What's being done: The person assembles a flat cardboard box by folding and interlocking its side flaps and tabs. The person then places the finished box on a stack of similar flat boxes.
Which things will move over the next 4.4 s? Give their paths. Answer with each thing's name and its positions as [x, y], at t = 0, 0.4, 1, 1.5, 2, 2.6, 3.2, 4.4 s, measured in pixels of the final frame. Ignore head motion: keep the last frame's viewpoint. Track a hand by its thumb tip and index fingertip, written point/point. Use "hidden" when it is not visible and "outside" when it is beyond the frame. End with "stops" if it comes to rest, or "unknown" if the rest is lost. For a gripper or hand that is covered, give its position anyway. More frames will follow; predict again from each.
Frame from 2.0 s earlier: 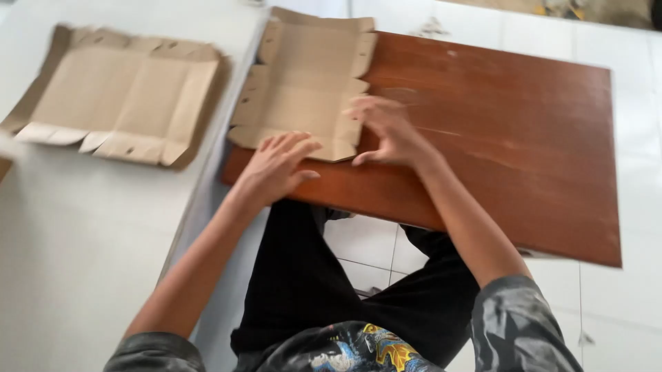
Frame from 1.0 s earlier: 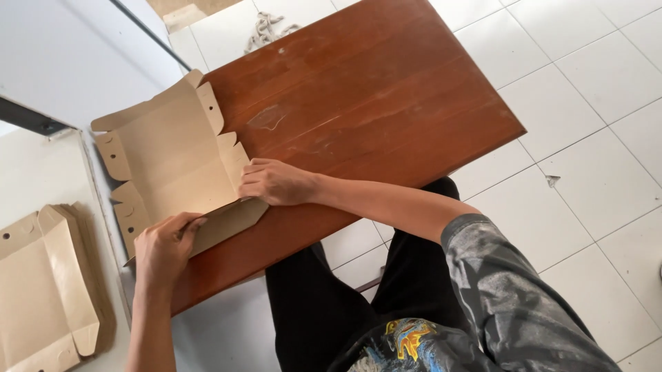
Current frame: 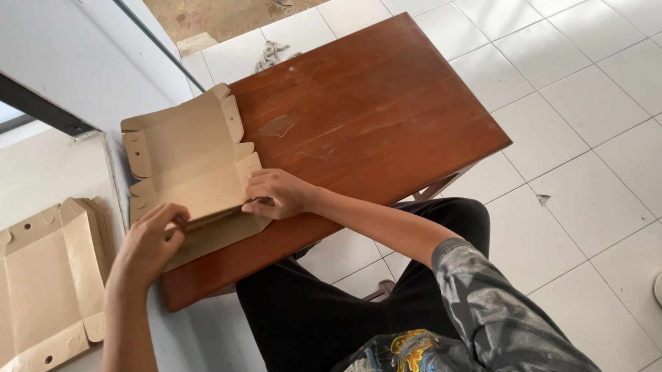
brown cardboard box blank: [188, 170] [184, 162] [183, 181] [167, 181] [160, 168] [120, 106] [250, 39] [337, 140]
brown cardboard box blank: [212, 238] [212, 238] [226, 230] [178, 210] [204, 201] [202, 186] [191, 182] [191, 182]
left hand: [176, 237]/[189, 224] [165, 208]/[141, 182] unknown
right hand: [244, 211]/[250, 208] [234, 159]/[218, 159] [247, 148]/[238, 146] [212, 178]/[203, 180] [204, 145]/[200, 144] [166, 40]/[167, 42] outside [390, 167]/[390, 155]

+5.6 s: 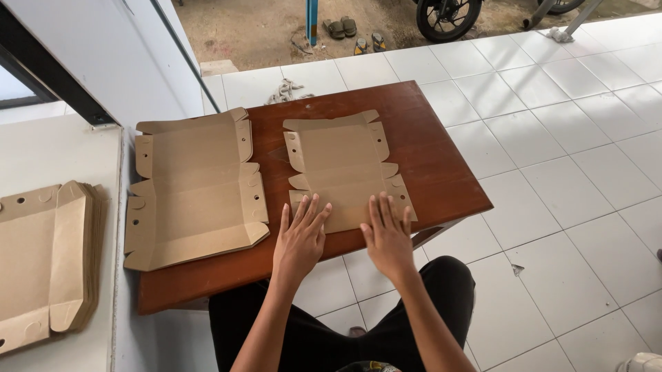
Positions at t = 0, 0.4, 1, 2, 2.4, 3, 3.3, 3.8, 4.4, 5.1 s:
brown cardboard box blank: [343, 174] [342, 174] [339, 180] [338, 179] [337, 182] [348, 188] [344, 181] [343, 174] [346, 166] [344, 167]
left hand: [320, 228]/[331, 207] [317, 231]/[331, 208] [310, 243]/[324, 218] [343, 258]/[327, 213] [343, 259]/[327, 216] [335, 257]/[328, 228] [300, 233]/[305, 224] [298, 221]/[293, 194] [331, 187]/[328, 164] [327, 187]/[322, 162]
right hand: [358, 226]/[366, 199] [367, 220]/[378, 195] [327, 249]/[331, 214] [345, 258]/[332, 221] [347, 257]/[334, 223] [362, 247]/[350, 241] [367, 215]/[365, 216] [345, 169]/[348, 164] [333, 182]/[332, 162] [334, 179]/[343, 156]

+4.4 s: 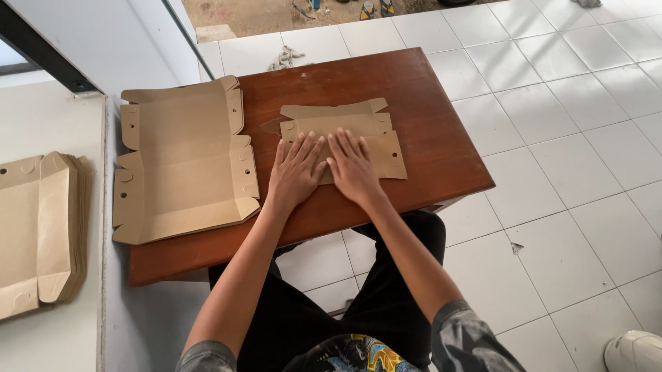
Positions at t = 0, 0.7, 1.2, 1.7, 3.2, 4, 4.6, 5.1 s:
brown cardboard box blank: [341, 143] [339, 143] [336, 142] [339, 142] [334, 163] [334, 151] [338, 168] [337, 167]
left hand: [325, 164]/[323, 140] [321, 164]/[316, 138] [322, 161]/[315, 139] [329, 147]/[329, 126] [304, 128]/[296, 110] [303, 118]/[287, 83] [299, 119]/[295, 117] [293, 117]/[291, 116]
right hand: [327, 159]/[327, 138] [328, 156]/[338, 132] [348, 153]/[364, 128] [347, 152]/[356, 130] [349, 221]/[341, 209] [343, 201]/[340, 184] [299, 116]/[296, 89] [304, 117]/[305, 98]

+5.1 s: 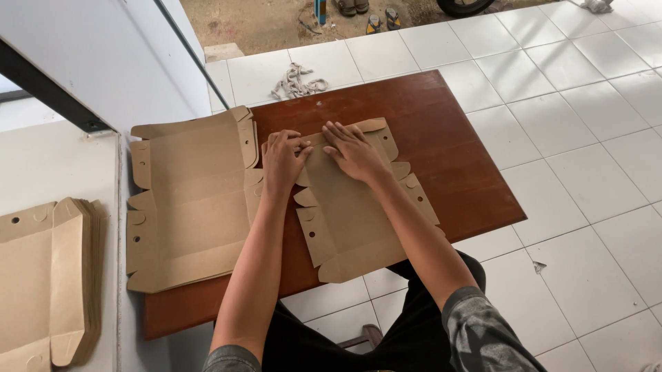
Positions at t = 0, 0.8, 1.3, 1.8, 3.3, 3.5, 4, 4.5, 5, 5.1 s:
brown cardboard box blank: [357, 198] [356, 200] [357, 199] [350, 197] [347, 157] stops
left hand: [311, 149]/[308, 147] [311, 147]/[308, 148] [311, 145]/[308, 147] [311, 133]/[307, 122] [292, 140]/[308, 124] [331, 148]/[321, 130] [331, 158]/[323, 130] [336, 156]/[319, 129] stops
right hand: [323, 149]/[323, 128] [320, 150]/[326, 127] [349, 132]/[360, 118] [347, 124]/[344, 117] [365, 161]/[360, 159] [362, 161]/[354, 159] [320, 147]/[323, 125] [347, 130]/[363, 111] [334, 141]/[338, 119] [345, 134]/[353, 114]

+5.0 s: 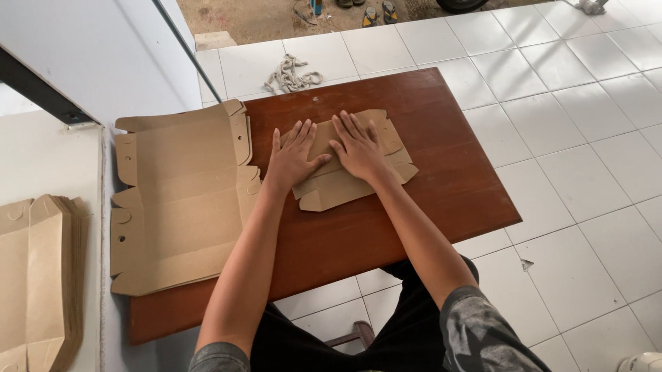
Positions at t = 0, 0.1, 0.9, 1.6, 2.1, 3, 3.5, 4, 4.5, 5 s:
brown cardboard box blank: [346, 159] [346, 159] [346, 160] [341, 160] [344, 157] [339, 172] [338, 160] [346, 135] [329, 112] [323, 104]
left hand: [332, 157]/[315, 127] [332, 157]/[314, 127] [337, 175]/[318, 130] [331, 176]/[324, 134] [294, 136]/[295, 110] [290, 129]/[272, 102] [290, 142]/[277, 139] [305, 165]/[281, 148] [286, 151]/[282, 144] [286, 149]/[281, 128]
right hand: [330, 140]/[334, 117] [341, 133]/[349, 112] [327, 147]/[329, 121] [341, 178]/[339, 129] [377, 125]/[378, 100] [373, 110]/[383, 99] [328, 139]/[328, 117] [341, 111]/[346, 93] [313, 145]/[318, 132] [304, 164]/[281, 138]

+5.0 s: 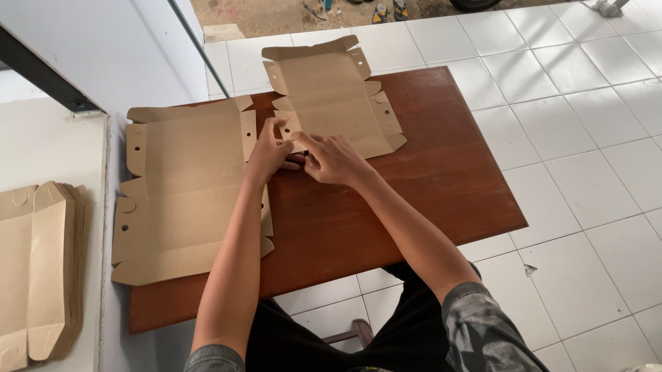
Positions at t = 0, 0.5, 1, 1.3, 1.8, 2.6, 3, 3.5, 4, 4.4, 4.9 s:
brown cardboard box blank: [331, 100] [330, 105] [330, 103] [332, 104] [330, 103] [333, 111] [331, 112] [332, 114] [337, 119] stops
left hand: [292, 144]/[288, 123] [291, 144]/[290, 118] [291, 145]/[291, 122] [292, 143]/[290, 121] [291, 144]/[289, 121] [303, 131]/[304, 118] [323, 151]/[314, 126] [313, 141]/[302, 121] [307, 138]/[279, 110] [305, 138]/[283, 108] [305, 139]/[285, 105]
right hand: [310, 160]/[287, 133] [313, 158]/[311, 153] [312, 163]/[327, 156] [316, 154]/[327, 155] [313, 170]/[327, 157] [317, 180]/[323, 171] [324, 139]/[331, 142] [312, 146]/[309, 121] [310, 144]/[312, 128] [302, 165]/[305, 124] [305, 146]/[309, 112]

